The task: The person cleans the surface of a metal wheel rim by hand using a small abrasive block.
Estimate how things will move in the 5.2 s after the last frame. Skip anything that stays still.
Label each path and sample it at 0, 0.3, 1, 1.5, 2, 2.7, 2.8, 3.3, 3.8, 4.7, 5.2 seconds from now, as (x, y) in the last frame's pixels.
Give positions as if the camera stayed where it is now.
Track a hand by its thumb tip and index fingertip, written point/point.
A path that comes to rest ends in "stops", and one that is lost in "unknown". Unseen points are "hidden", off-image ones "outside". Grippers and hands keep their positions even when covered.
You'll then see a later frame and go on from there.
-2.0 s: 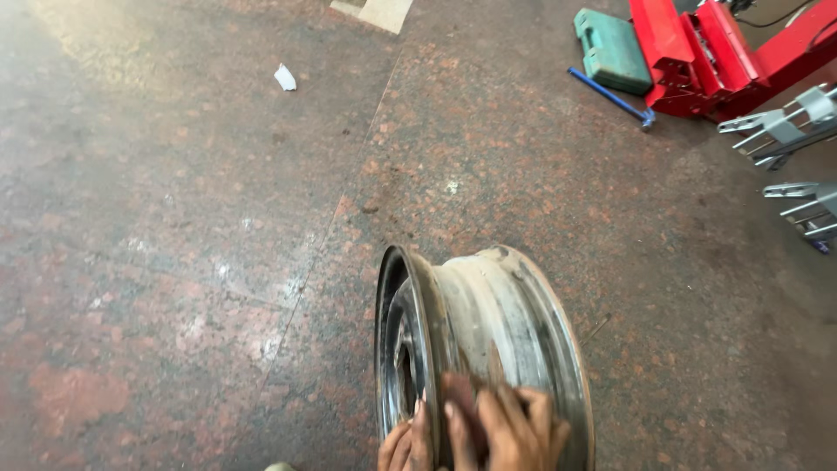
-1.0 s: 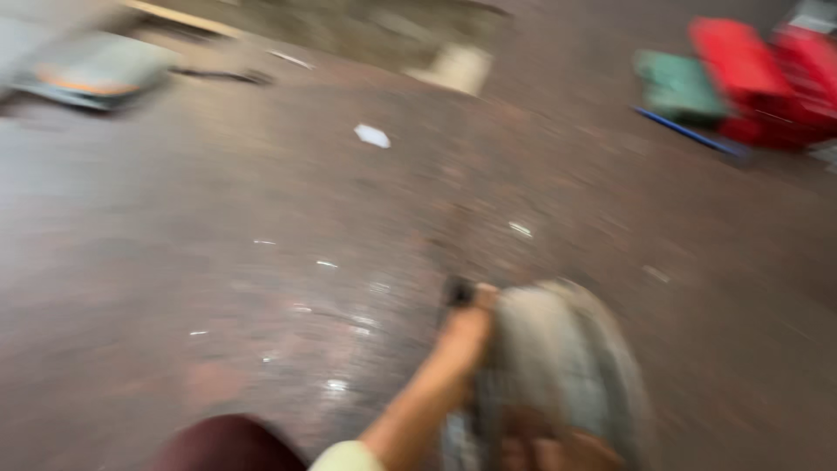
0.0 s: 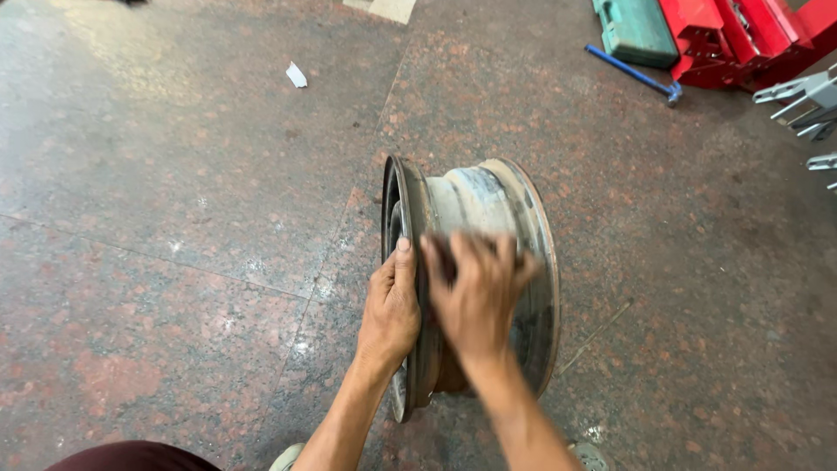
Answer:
metal wheel rim: (471, 285) (468, 269) (469, 274) (463, 281) (483, 307) (491, 252) (521, 258) (463, 294) (475, 315) (477, 318) (479, 324)
small brown abrasive block: (443, 259) (445, 331) (446, 277) (439, 317) (452, 249) (514, 245) (521, 245) (431, 267) (449, 332) (451, 256) (449, 300)
left hand: (403, 244)/(437, 252) (402, 227)/(429, 258) (408, 245)/(425, 259) (407, 273)/(418, 280) (422, 316)/(426, 307) (362, 265)/(365, 262) (354, 271)/(358, 268) (401, 305)/(398, 295) (416, 327)/(419, 313) (419, 280)/(418, 250) (420, 272)/(413, 253)
right hand: (426, 245)/(445, 249) (428, 318)/(448, 315) (426, 268)/(441, 256) (425, 294)/(433, 271) (439, 248)/(452, 237) (452, 261)/(463, 238) (491, 261)/(502, 238) (414, 260)/(423, 251) (432, 321)/(441, 299) (442, 263)/(451, 248) (439, 295)/(446, 270)

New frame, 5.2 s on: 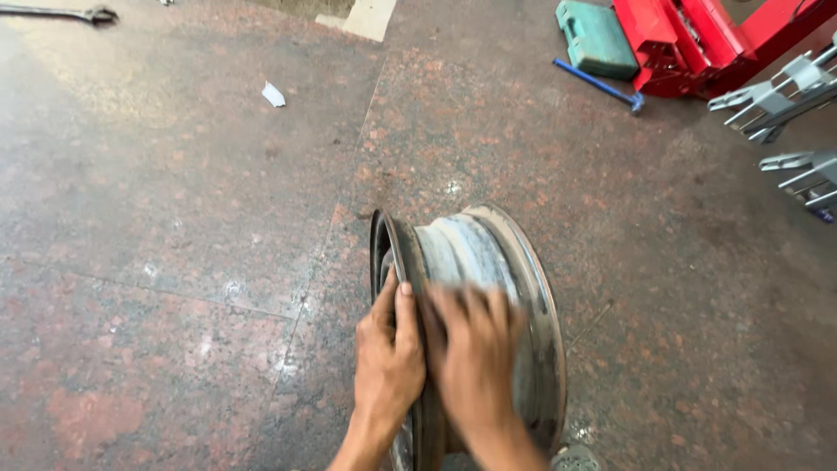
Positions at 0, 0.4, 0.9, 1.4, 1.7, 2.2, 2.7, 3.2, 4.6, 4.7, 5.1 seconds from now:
metal wheel rim: (467, 338) (464, 343) (474, 355) (476, 354) (473, 358) (477, 367) (485, 399) (484, 393) (483, 379) (479, 379) (471, 366)
small brown abrasive block: (435, 314) (436, 343) (443, 295) (438, 276) (427, 278) (440, 321) (456, 398) (437, 303) (465, 398) (454, 467) (460, 360)
left hand: (403, 286)/(396, 264) (402, 302)/(390, 267) (416, 311)/(411, 280) (411, 297)/(398, 246) (409, 314)/(397, 260) (410, 325)/(393, 266) (413, 332)/(395, 282) (414, 327)/(395, 276) (409, 323)/(393, 271) (408, 317)/(392, 269) (403, 308)/(382, 264)
right hand: (424, 309)/(431, 283) (418, 325)/(424, 302) (431, 288)/(442, 276) (432, 288)/(438, 270) (424, 284)/(431, 267) (427, 316)/(434, 299) (441, 378)/(446, 358) (433, 303)/(441, 287) (451, 400)/(458, 379) (446, 444)/(457, 426) (449, 348)/(453, 331)

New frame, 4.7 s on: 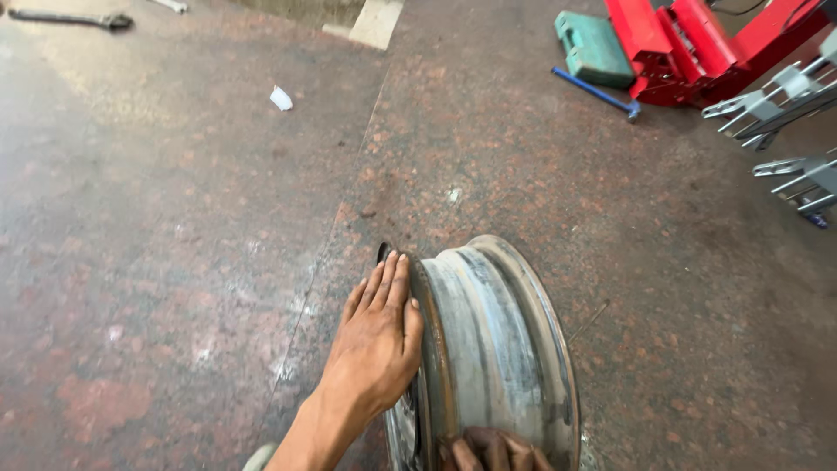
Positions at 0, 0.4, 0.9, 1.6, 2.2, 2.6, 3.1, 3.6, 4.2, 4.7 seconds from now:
metal wheel rim: (479, 366) (471, 353) (480, 350) (472, 346) (480, 339) (482, 341) (475, 354) (472, 349) (480, 372) (481, 380)
small brown abrasive block: (454, 454) (461, 348) (448, 305) (443, 413) (420, 324) (420, 270) (414, 272) (424, 285) (460, 351) (459, 461)
left hand: (410, 305)/(396, 259) (406, 295)/(386, 254) (408, 314)/(395, 272) (399, 318)/(389, 272) (385, 291)/(378, 253) (390, 298)/(385, 256) (391, 328)/(380, 284) (408, 341)/(389, 289) (422, 335)/(395, 296) (407, 283)/(406, 292)
right hand: (446, 432)/(457, 414) (450, 335)/(454, 319) (429, 291)/(448, 287) (430, 384)/(441, 382) (409, 314)/(416, 304) (410, 259)/(416, 269) (400, 268)/(411, 264) (415, 277)/(427, 269) (439, 338)/(451, 335) (453, 449)/(477, 453)

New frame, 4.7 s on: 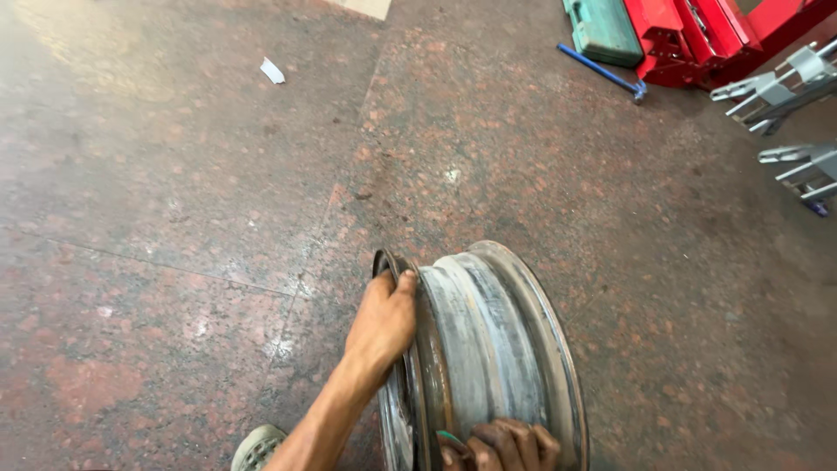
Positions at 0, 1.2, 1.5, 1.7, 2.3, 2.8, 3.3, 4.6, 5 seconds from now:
metal wheel rim: (480, 369) (462, 344) (465, 351) (466, 351) (465, 363) (468, 352) (468, 347) (470, 352) (456, 306)
small brown abrasive block: (456, 447) (436, 253) (434, 282) (433, 331) (439, 266) (442, 294) (441, 338) (437, 434) (444, 393)
left hand: (407, 272)/(405, 281) (406, 255)/(409, 223) (404, 268)/(406, 231) (400, 280)/(400, 239) (407, 285)/(406, 247) (410, 284)/(407, 241) (409, 279)/(407, 240) (414, 270)/(395, 232) (412, 269)/(373, 213)
right hand: (451, 435)/(474, 440) (423, 247)/(437, 241) (422, 278)/(440, 266) (416, 318)/(431, 309) (427, 265)/(442, 251) (429, 285)/(445, 274) (426, 325)/(442, 312) (442, 421)/(460, 410) (432, 393)/(454, 382)

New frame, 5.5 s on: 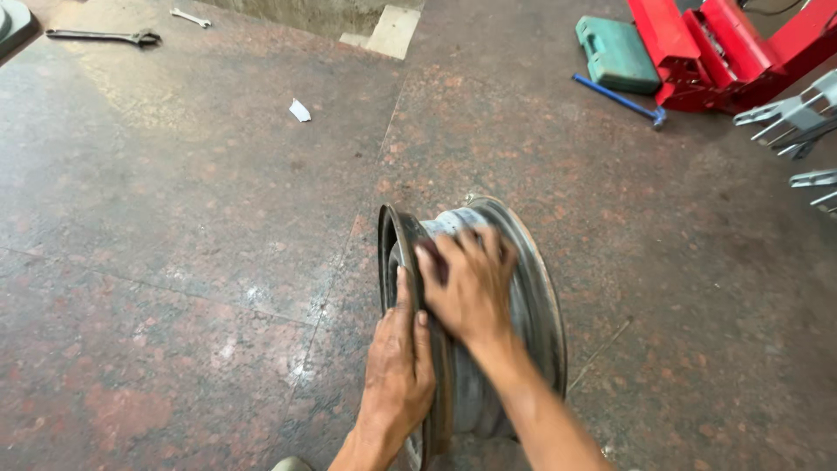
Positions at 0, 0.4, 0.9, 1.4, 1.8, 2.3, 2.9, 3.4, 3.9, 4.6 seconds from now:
metal wheel rim: (472, 330) (474, 319) (471, 328) (469, 337) (474, 339) (457, 342) (452, 329) (455, 331) (462, 341) (449, 333)
small brown abrasive block: (435, 260) (440, 253) (440, 278) (454, 362) (463, 365) (480, 381) (459, 312) (475, 357) (471, 282) (483, 309)
left hand: (418, 320)/(395, 273) (426, 338)/(399, 286) (422, 355)/(395, 304) (424, 370)/(397, 315) (431, 380)/(405, 327) (418, 335)/(380, 292) (420, 346)/(385, 296) (422, 357)/(390, 310) (430, 364)/(396, 314) (418, 340)/(382, 294)
right hand: (429, 261)/(439, 259) (427, 259)/(441, 255) (427, 265)/(437, 260) (439, 336)/(450, 328) (448, 351)/(462, 341) (473, 377)/(491, 367) (444, 314)/(464, 312) (453, 346)/(473, 338) (464, 281)/(481, 285) (472, 303)/(491, 303)

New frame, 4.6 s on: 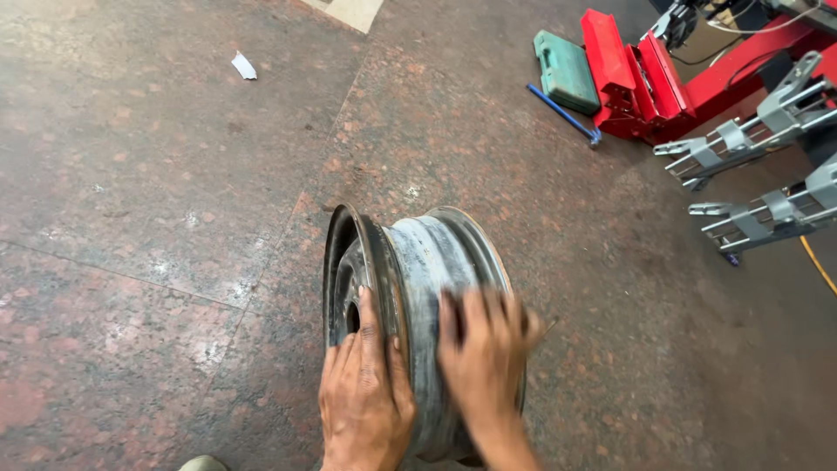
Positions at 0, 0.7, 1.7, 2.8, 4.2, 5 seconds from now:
metal wheel rim: (424, 338) (427, 337) (431, 349) (434, 365) (446, 350) (453, 380)
small brown abrasive block: (456, 314) (472, 301) (453, 402) (420, 399) (413, 285) (414, 324)
left hand: (390, 343)/(356, 292) (390, 355)/(359, 302) (391, 357)/(369, 304) (383, 371)/(367, 320) (390, 358)/(364, 304) (395, 348)/(369, 307)
right hand: (447, 307)/(465, 309) (469, 324)/(462, 285) (446, 398)/(440, 380) (405, 377)/(420, 369) (401, 285)/(417, 283) (404, 317)/(416, 315)

